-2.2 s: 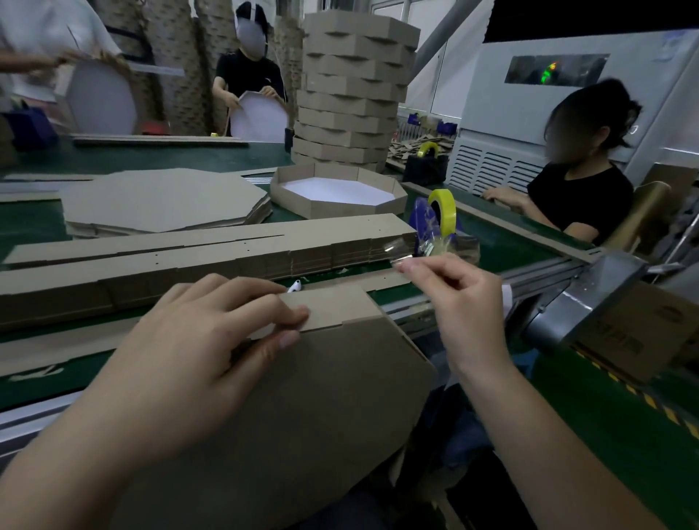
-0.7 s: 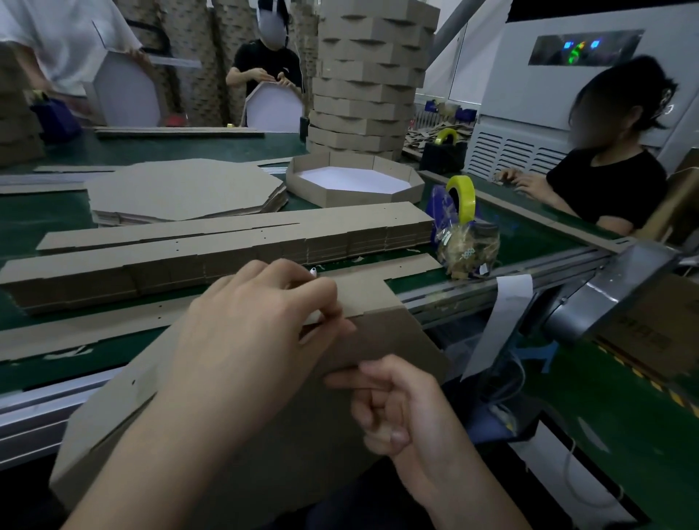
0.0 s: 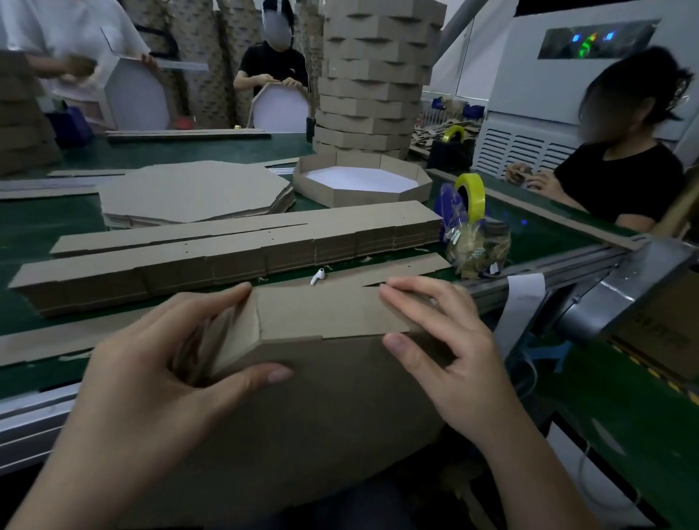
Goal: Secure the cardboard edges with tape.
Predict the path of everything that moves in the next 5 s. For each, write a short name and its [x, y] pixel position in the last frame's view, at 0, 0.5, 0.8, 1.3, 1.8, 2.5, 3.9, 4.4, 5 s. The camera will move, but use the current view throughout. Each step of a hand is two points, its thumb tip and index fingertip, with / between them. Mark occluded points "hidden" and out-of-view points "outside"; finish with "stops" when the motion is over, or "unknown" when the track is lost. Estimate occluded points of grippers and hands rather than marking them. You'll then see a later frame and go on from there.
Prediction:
octagonal cardboard tray: [289, 404] [317, 387] [317, 385] [322, 379] [321, 378] [313, 380] [311, 383] [314, 374] [315, 371]
piece of clear tape: hidden hidden hidden hidden [497, 236] [345, 287] stops
left hand: [285, 391]/[267, 282] [355, 346]/[349, 290] [365, 337]/[359, 288] [365, 333]/[357, 288] [366, 331]/[358, 283] [350, 338]/[330, 260] [348, 322]/[335, 323] stops
right hand: [388, 326]/[383, 284] [450, 295]/[431, 276] [503, 204]/[497, 223] [491, 211]/[493, 212] [499, 246]/[502, 257] [352, 299]/[362, 300] [403, 262]/[427, 279] [486, 214]/[489, 220] [486, 205]/[496, 209]

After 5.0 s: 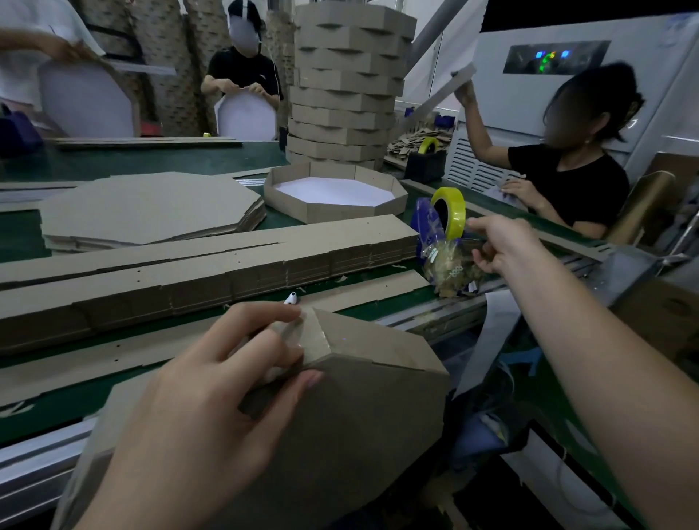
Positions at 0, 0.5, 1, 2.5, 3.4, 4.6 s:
octagonal cardboard tray: [278, 437] [281, 429] [281, 428] [273, 451] [262, 454] [303, 446]
piece of clear tape: [459, 226] [469, 245] [477, 263] [316, 329] [261, 337] hidden
left hand: [322, 371]/[297, 375] [319, 364]/[296, 372] [318, 366]/[294, 370] [317, 384]/[315, 353] [271, 384]/[259, 346] [203, 418]/[217, 340]
right hand: [462, 221]/[473, 225] [477, 242]/[481, 249] [480, 269]/[482, 289] [320, 317]/[339, 323] [319, 339]/[333, 349] [381, 306]/[371, 321]

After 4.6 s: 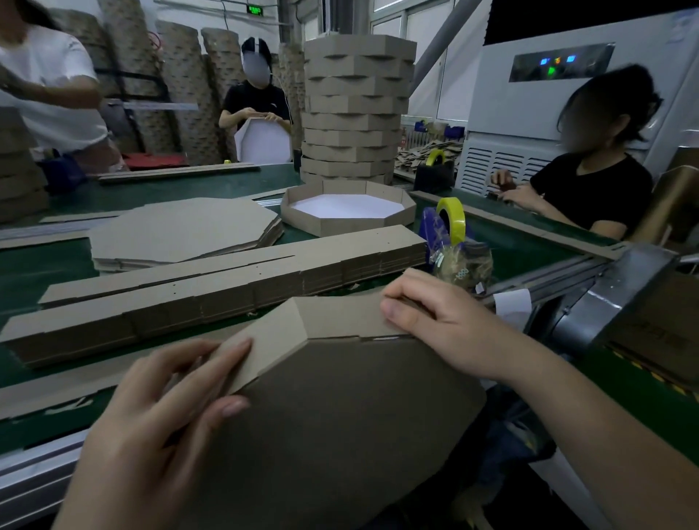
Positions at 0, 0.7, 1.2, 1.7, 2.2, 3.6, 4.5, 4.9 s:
octagonal cardboard tray: [317, 421] [277, 430] [288, 415] [284, 402] [278, 399] [289, 402] [273, 412] [262, 419]
piece of clear tape: hidden hidden hidden hidden hidden [337, 274] [325, 335] [327, 349]
left hand: [234, 394]/[244, 334] [309, 359]/[313, 337] [295, 350]/[312, 322] [305, 342]/[315, 320] [302, 335]/[315, 318] [312, 360]/[315, 329] [292, 372]/[327, 329] [330, 337]/[311, 354]
right hand: [381, 301]/[374, 317] [346, 321]/[347, 331] [344, 305]/[348, 322] [390, 258]/[372, 267] [467, 238]/[466, 242] [350, 302]/[346, 304] [310, 346]/[310, 377] [309, 375]/[306, 386]

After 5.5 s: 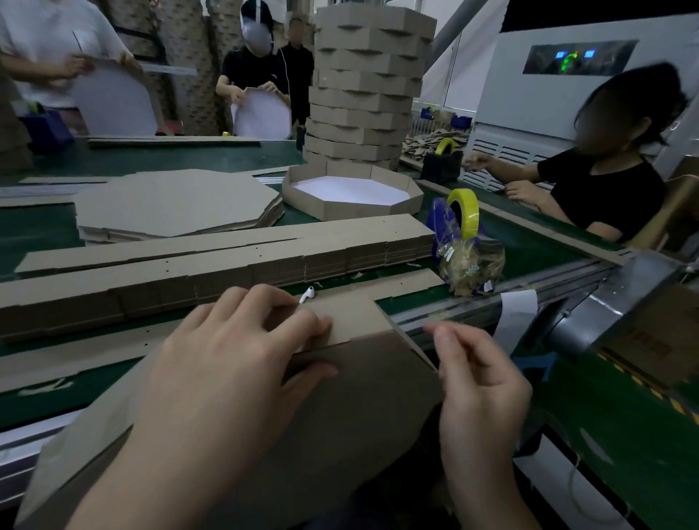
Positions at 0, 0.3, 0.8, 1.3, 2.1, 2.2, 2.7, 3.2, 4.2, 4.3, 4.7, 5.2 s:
octagonal cardboard tray: [268, 432] [255, 436] [289, 425] [278, 412] [284, 400] [284, 401] [282, 402] [281, 413] [258, 431] [259, 431] [253, 432] [254, 434]
piece of clear tape: hidden hidden hidden hidden [486, 235] [489, 239] [485, 248] [455, 264] [356, 341] [355, 341] [353, 354] [355, 360]
left hand: [329, 367]/[310, 338] [362, 377]/[367, 327] [342, 406]/[361, 347] [344, 341]/[350, 333] [352, 341]/[358, 332] [353, 339]/[359, 331] [350, 338]/[359, 330] [354, 342]/[362, 336] [332, 381]/[345, 338] [332, 383]/[343, 331] [354, 357]/[362, 353] [364, 351]/[332, 362]
right hand: [434, 330]/[417, 334] [411, 353]/[389, 324] [405, 327]/[388, 332] [468, 238]/[456, 243] [495, 236]/[497, 237] [496, 246]/[499, 250] [490, 254]/[497, 263] [458, 276]/[459, 276] [363, 350]/[348, 369] [363, 353]/[349, 370] [353, 381]/[339, 391] [378, 391]/[329, 398]

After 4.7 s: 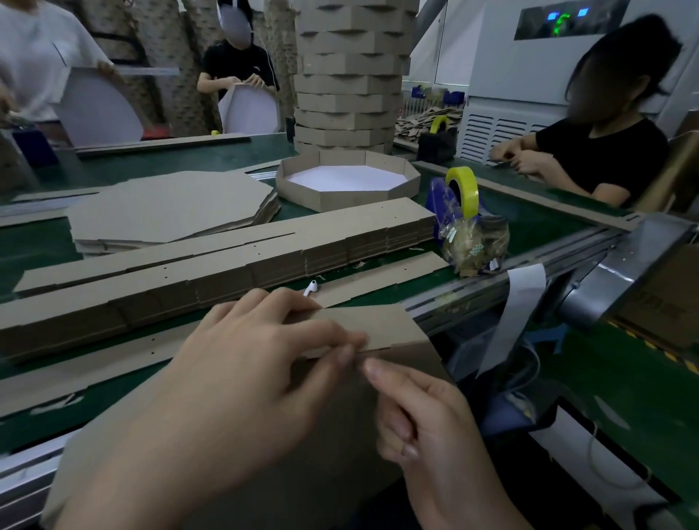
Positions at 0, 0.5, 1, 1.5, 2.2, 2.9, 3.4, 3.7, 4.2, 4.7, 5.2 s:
octagonal cardboard tray: [262, 437] [264, 438] [257, 436] [244, 438] [272, 427] [288, 424] [289, 421] [288, 421] [290, 417] [294, 416] [270, 435]
piece of clear tape: hidden hidden hidden hidden hidden hidden hidden hidden [489, 221] [492, 231] [467, 246]
left hand: [359, 352]/[368, 346] [369, 344]/[338, 358] [333, 367]/[317, 347] [378, 379]/[373, 329] [361, 358]/[362, 339] [364, 345]/[365, 335] [364, 340]/[366, 329] [361, 341]/[364, 328] [362, 342]/[366, 327] [363, 338]/[367, 323] [371, 324]/[368, 309]
right hand: [361, 376]/[347, 387] [387, 384]/[339, 394] [406, 345]/[402, 305] [439, 334]/[406, 310] [396, 310]/[367, 298] [399, 301]/[375, 313] [505, 197]/[496, 210] [479, 203]/[481, 207] [498, 215]/[497, 214] [496, 244]/[493, 255] [479, 252]/[477, 258]

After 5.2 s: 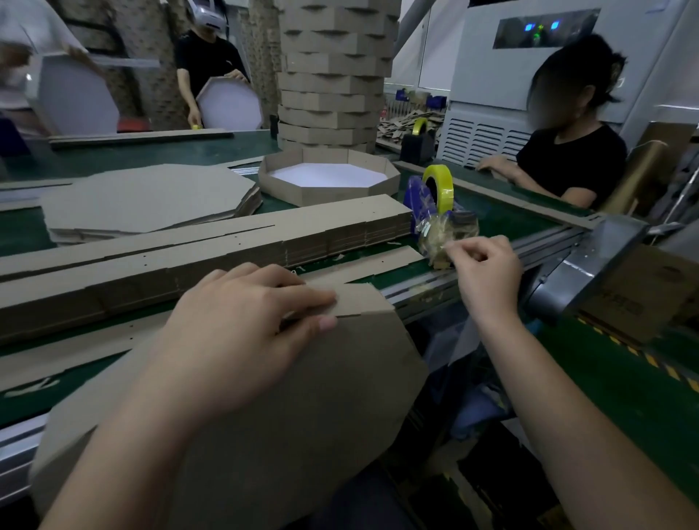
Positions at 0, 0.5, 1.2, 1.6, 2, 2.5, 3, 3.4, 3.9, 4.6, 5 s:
octagonal cardboard tray: [246, 404] [237, 435] [242, 438] [230, 433] [228, 434] [238, 427] [259, 392] [258, 383] [254, 378] [262, 367] [271, 368]
piece of clear tape: [439, 238] [327, 314] [334, 326] [321, 331] [323, 346] hidden hidden hidden hidden hidden hidden
piece of clear tape: hidden hidden hidden hidden hidden hidden hidden hidden hidden [458, 199] [464, 222]
left hand: [342, 301]/[342, 292] [316, 344]/[302, 303] [307, 351]/[341, 307] [335, 301]/[324, 309] [331, 316]/[305, 326] [319, 370]/[310, 319] [344, 327]/[342, 303] [343, 321]/[338, 303] [340, 310]/[333, 290] stops
right hand: [450, 245]/[448, 250] [340, 317]/[329, 337] [339, 324]/[329, 355] [320, 341]/[307, 353] [328, 356]/[308, 383] [375, 294]/[349, 279] [367, 285]/[337, 269] [349, 292]/[327, 274] [456, 201]/[458, 216] [464, 208]/[464, 206] [471, 229]/[470, 232]

